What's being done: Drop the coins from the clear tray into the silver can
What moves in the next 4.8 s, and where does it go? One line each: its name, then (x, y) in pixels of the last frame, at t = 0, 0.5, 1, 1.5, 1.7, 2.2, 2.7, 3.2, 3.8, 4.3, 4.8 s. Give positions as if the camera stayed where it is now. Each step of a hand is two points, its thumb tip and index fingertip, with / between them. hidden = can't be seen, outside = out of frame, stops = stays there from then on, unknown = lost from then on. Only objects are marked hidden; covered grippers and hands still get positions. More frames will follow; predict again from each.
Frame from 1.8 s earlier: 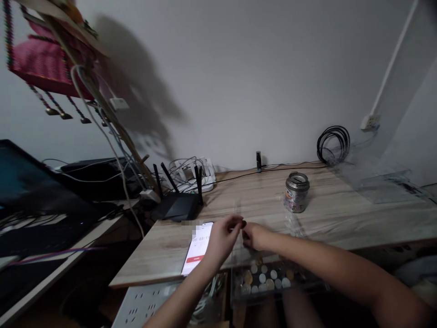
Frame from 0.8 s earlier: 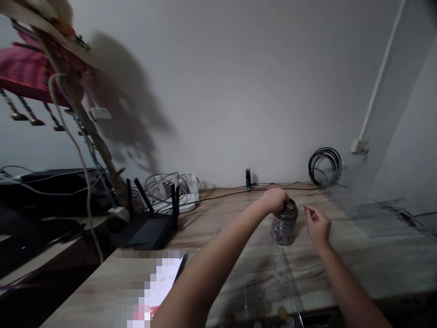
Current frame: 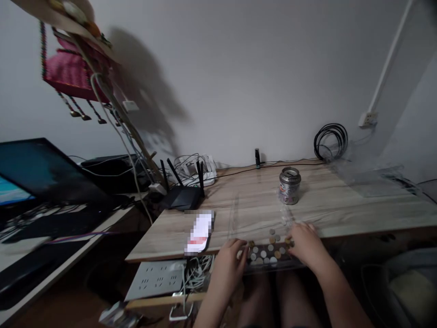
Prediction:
small coin: hidden hidden hidden hidden hidden hidden hidden hidden (257, 206) (287, 169) hidden
left hand: (245, 247)/(249, 245) (229, 239)/(232, 235) (237, 262)/(246, 247) (241, 252)/(246, 252) (241, 258)/(246, 256) (240, 253)/(246, 254) (239, 250)/(244, 251) (240, 249)/(246, 249) (255, 209)/(257, 208) (244, 241)/(247, 240) (246, 241)/(253, 234)
right hand: (294, 246)/(289, 243) (284, 239)/(280, 235) (281, 260)/(267, 239) (264, 261)/(259, 259) (262, 261)/(258, 259) (260, 262)/(254, 267) (292, 171)/(292, 170) (291, 171)/(292, 172) (262, 197)/(259, 200) (286, 173)/(287, 172) (255, 239)/(253, 236)

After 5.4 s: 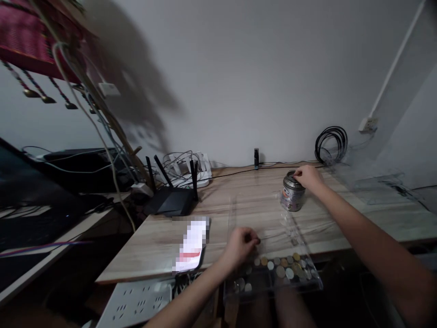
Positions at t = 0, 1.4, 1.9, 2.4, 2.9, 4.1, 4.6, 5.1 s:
left hand: (259, 240)/(257, 242) (266, 266)/(268, 261) (262, 265)/(266, 260) (266, 264)/(269, 262) (273, 237)/(270, 242) (245, 264)/(245, 263) (235, 242)/(239, 242) (240, 242)/(241, 243)
right hand: (294, 176)/(292, 176) (285, 260)/(279, 260) (290, 274)/(282, 265) (298, 275)/(290, 270) (296, 173)/(296, 172) (276, 214)/(274, 214) (260, 265)/(256, 262) (299, 175)/(297, 175)

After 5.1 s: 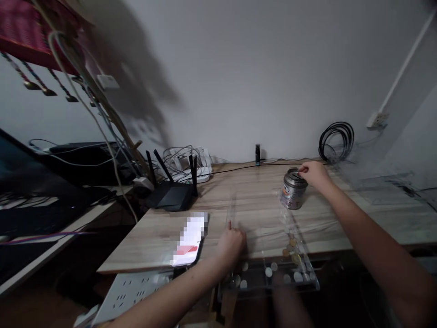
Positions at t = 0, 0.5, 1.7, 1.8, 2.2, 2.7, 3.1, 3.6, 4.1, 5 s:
small coin: hidden hidden hidden (274, 189) (291, 171) hidden hidden hidden hidden hidden
left hand: (237, 239)/(238, 240) (238, 248)/(245, 245) (242, 224)/(243, 211) (243, 227)/(244, 217) (241, 231)/(245, 229) (242, 232)/(245, 231) (243, 231)/(245, 230) (243, 231)/(245, 231) (244, 231)/(246, 229) (267, 272)/(273, 270)
right hand: (300, 173)/(298, 173) (287, 190)/(284, 190) (255, 227)/(250, 224) (276, 192)/(273, 191) (290, 178)/(290, 178) (299, 266)/(295, 255) (292, 278)/(285, 267) (297, 172)/(295, 171) (277, 266)/(270, 260) (290, 265)/(287, 265)

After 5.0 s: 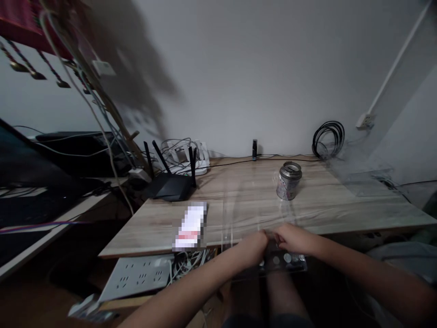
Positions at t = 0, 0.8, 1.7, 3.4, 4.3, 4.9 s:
small coin: hidden hidden hidden hidden (270, 185) (287, 163)
left hand: (263, 251)/(268, 250) (270, 190)/(268, 192) (252, 272)/(252, 268) unknown
right hand: (283, 245)/(281, 245) (287, 166)/(286, 166) (281, 201)/(278, 201) (276, 180)/(272, 180) (278, 182)/(273, 181) (288, 164)/(287, 164)

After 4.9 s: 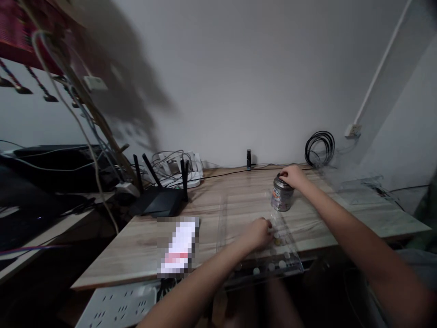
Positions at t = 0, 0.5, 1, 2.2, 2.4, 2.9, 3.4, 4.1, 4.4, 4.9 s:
small coin: hidden hidden hidden (273, 208) (282, 174) hidden hidden hidden hidden hidden
silver coin: hidden hidden hidden (247, 246) (247, 246) (247, 246) (247, 247) (281, 173) (283, 174) hidden
small coin: hidden hidden hidden hidden hidden hidden hidden (243, 217) (270, 183) (287, 177)
left hand: (274, 239)/(274, 235) (270, 253)/(271, 247) (261, 252)/(269, 252) (242, 249)/(243, 243) (245, 246)/(246, 241) (236, 247)/(239, 244) (226, 263)/(232, 262) (243, 216)/(241, 220) (268, 182)/(268, 184) (284, 179)/(289, 178)
right hand: (281, 177)/(281, 176) (279, 244)/(277, 241) (282, 183)/(281, 183) (276, 208)/(277, 209) (282, 175)/(285, 174) (277, 185)/(276, 183) (252, 248)/(250, 245) (279, 179)/(279, 180) (286, 174)/(287, 175) (302, 189)/(299, 189)

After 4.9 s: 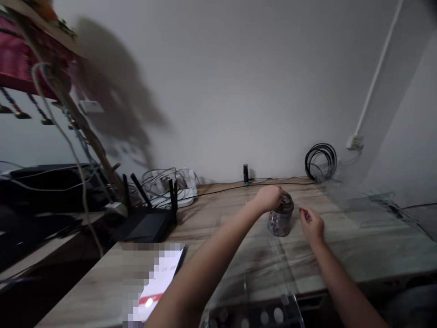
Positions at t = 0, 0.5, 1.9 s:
left hand: (280, 199)/(286, 197) outside/(208, 319) (207, 261)/(205, 262)
right hand: (302, 210)/(299, 209) (302, 211)/(300, 210) (225, 322)/(219, 313)

